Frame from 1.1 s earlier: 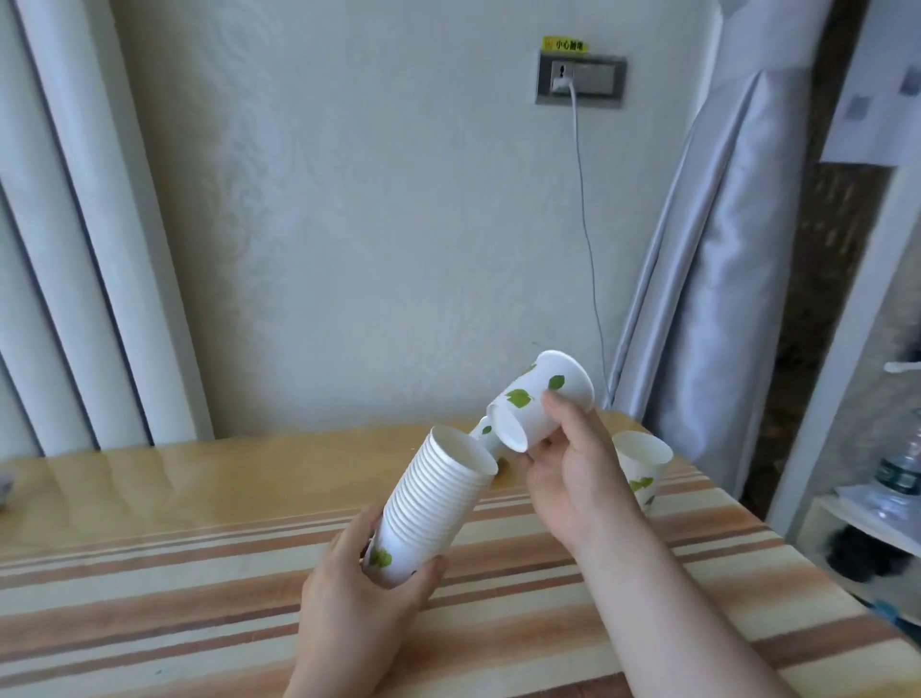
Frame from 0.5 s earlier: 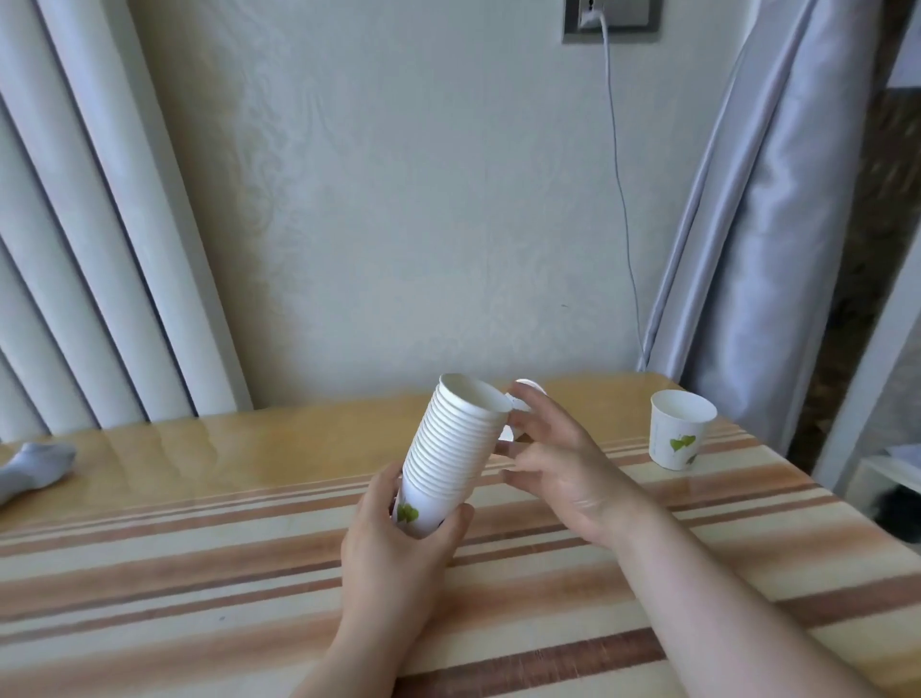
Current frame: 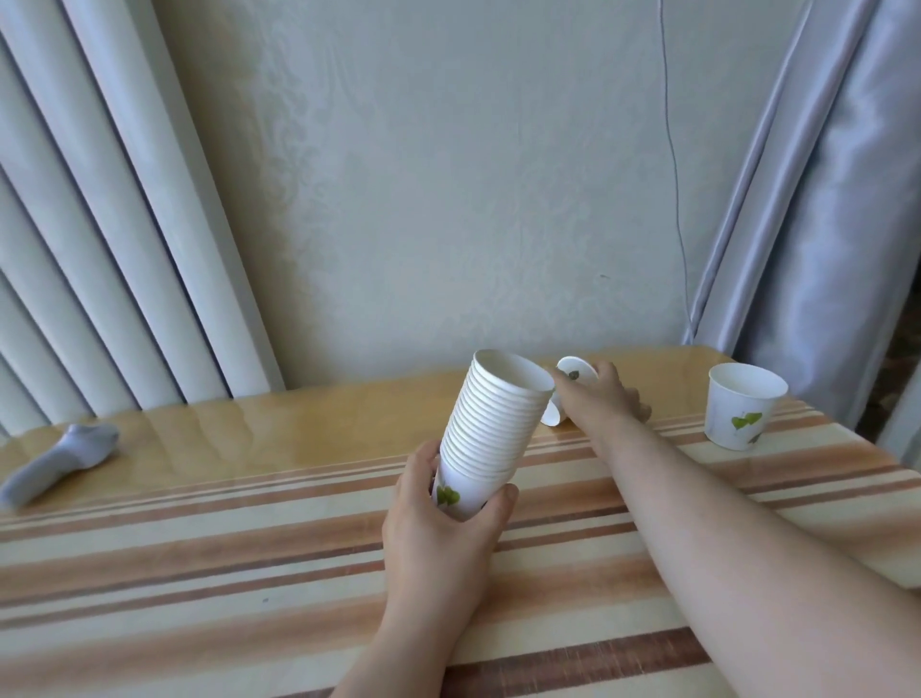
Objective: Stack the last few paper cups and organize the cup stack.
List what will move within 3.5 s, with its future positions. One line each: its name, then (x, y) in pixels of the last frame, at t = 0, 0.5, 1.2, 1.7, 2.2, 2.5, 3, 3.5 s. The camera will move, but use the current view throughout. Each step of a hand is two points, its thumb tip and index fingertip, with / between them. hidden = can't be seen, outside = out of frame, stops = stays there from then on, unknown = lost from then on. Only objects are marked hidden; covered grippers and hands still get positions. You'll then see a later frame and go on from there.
stack of white paper cups: (489, 433) (503, 437) (508, 442) (518, 439) (523, 443) (515, 439) (520, 440) (523, 448)
white paper cup with green leaves: (566, 390) (647, 355) (568, 363) hidden hidden hidden hidden hidden
white paper cup with green leaves: (743, 406) (743, 406) (743, 406) (743, 406) (684, 400) (639, 405) (688, 392) (623, 363)
left hand: (512, 496)/(466, 445) (522, 503)/(473, 439) (524, 504)/(484, 446) (529, 508)/(478, 440) (533, 508)/(482, 436) (523, 507)/(477, 442) (527, 505)/(479, 440) (529, 509)/(486, 441)
right hand: (547, 376)/(588, 373) (639, 343)/(634, 349) (561, 389)/(574, 340) (758, 418)/(789, 368) (681, 446)/(700, 363) (631, 368)/(649, 357) (685, 369)/(676, 360) (583, 364)/(638, 331)

